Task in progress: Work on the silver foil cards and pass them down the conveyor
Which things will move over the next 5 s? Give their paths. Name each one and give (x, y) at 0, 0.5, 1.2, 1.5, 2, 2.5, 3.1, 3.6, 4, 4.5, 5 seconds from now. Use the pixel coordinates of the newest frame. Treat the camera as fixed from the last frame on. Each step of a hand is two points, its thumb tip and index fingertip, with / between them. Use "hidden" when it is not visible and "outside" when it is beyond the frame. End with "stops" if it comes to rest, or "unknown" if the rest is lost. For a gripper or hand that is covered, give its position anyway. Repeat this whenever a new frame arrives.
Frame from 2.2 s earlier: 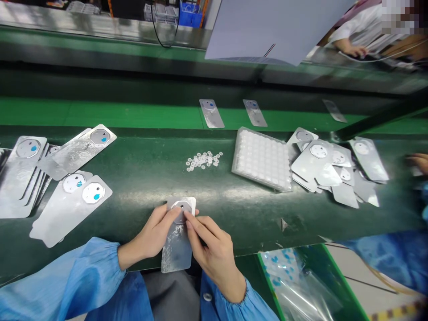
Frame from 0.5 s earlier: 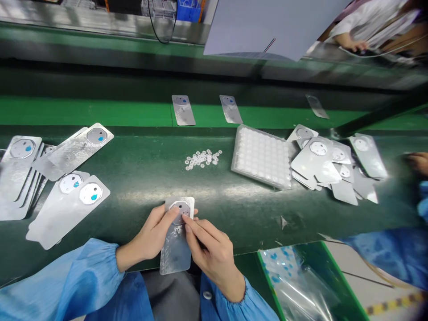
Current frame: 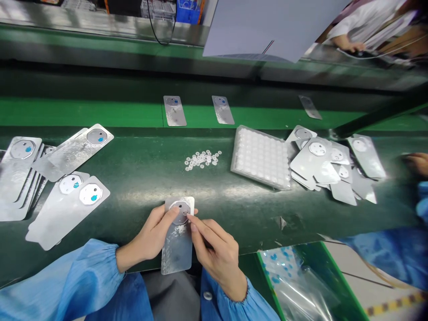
silver foil card: (178, 235) (178, 236) (175, 228) (174, 231) (179, 247) (183, 242) (182, 244) (181, 242) (184, 237) (184, 234) (182, 234)
left hand: (183, 206)/(195, 209) (179, 202)/(189, 204) (177, 202)/(172, 181) (181, 211)/(184, 190) (194, 229)/(202, 222) (191, 232)/(198, 210) (188, 234)/(187, 185) (190, 232)/(177, 179) (191, 219)/(184, 187) (193, 217)/(189, 194) (192, 214)/(187, 215)
right hand: (194, 226)/(184, 215) (210, 181)/(203, 177) (203, 263)/(197, 260) (204, 238)/(206, 248) (193, 227)/(195, 235) (199, 218)/(198, 229) (196, 217)/(196, 229) (191, 217)/(197, 230) (190, 213)/(195, 216) (184, 219)/(193, 216) (181, 218)/(193, 217)

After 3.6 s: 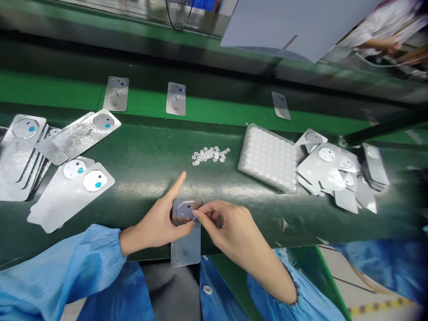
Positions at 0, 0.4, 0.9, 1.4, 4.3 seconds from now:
silver foil card: (186, 235) (194, 234) (199, 231) (189, 231) (100, 46)
left hand: (195, 225)/(185, 172) (198, 214)/(190, 181) (200, 211)/(195, 188) (200, 208)/(193, 209) (72, 128)/(37, 89)
right hand: (196, 212)/(202, 225) (198, 207)/(201, 210) (191, 212)/(199, 210) (187, 211)/(198, 211) (196, 202)/(186, 199)

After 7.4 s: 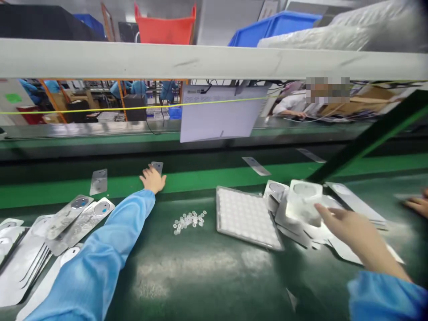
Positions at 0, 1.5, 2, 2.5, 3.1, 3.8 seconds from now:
silver foil card: (303, 203) (302, 218) stops
silver foil card: (156, 169) (147, 298) (152, 298) (164, 292) (193, 267) (193, 271)
left hand: (171, 178)/(159, 168) (167, 283)/(163, 278) (168, 283)/(168, 275) (179, 262)/(182, 263) (204, 241)/(200, 239) (205, 246)/(202, 242)
right hand: (319, 203)/(331, 218) (171, 271)/(159, 264) (174, 262)/(172, 268) unknown

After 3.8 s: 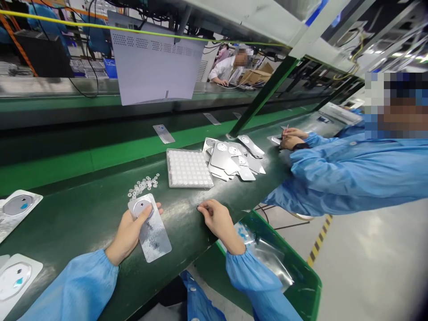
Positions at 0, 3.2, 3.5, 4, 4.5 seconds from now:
silver foil card: (150, 228) (234, 180) stops
silver foil card: hidden (106, 240) (104, 250) (102, 261) (103, 265)
left hand: (155, 205)/(155, 203) (109, 232)/(112, 229) (98, 235)/(110, 230) (98, 234)/(107, 240) (106, 247)/(102, 254)
right hand: (201, 208)/(200, 211) (201, 236)/(199, 224) (104, 260)/(109, 272) (115, 250)/(114, 247) (108, 239)/(95, 240)

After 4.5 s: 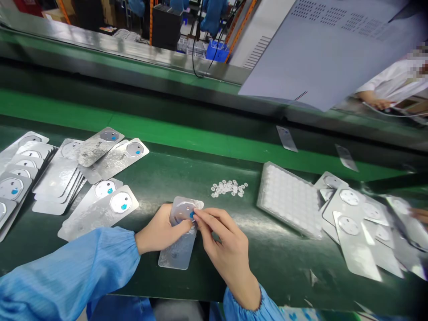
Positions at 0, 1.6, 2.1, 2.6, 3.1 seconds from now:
silver foil card: (180, 234) (186, 228) (212, 250) (294, 245) (380, 247)
left hand: (194, 222)/(186, 225) (214, 222)/(203, 199) (234, 235)/(244, 229) (246, 246)/(245, 249) outside

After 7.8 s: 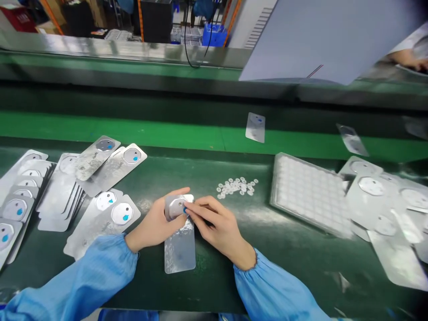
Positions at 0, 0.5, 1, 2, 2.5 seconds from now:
right hand: (191, 211)/(181, 205) (190, 211)/(185, 210) (191, 211)/(187, 212) (278, 243)/(271, 251) (353, 308)/(364, 306)

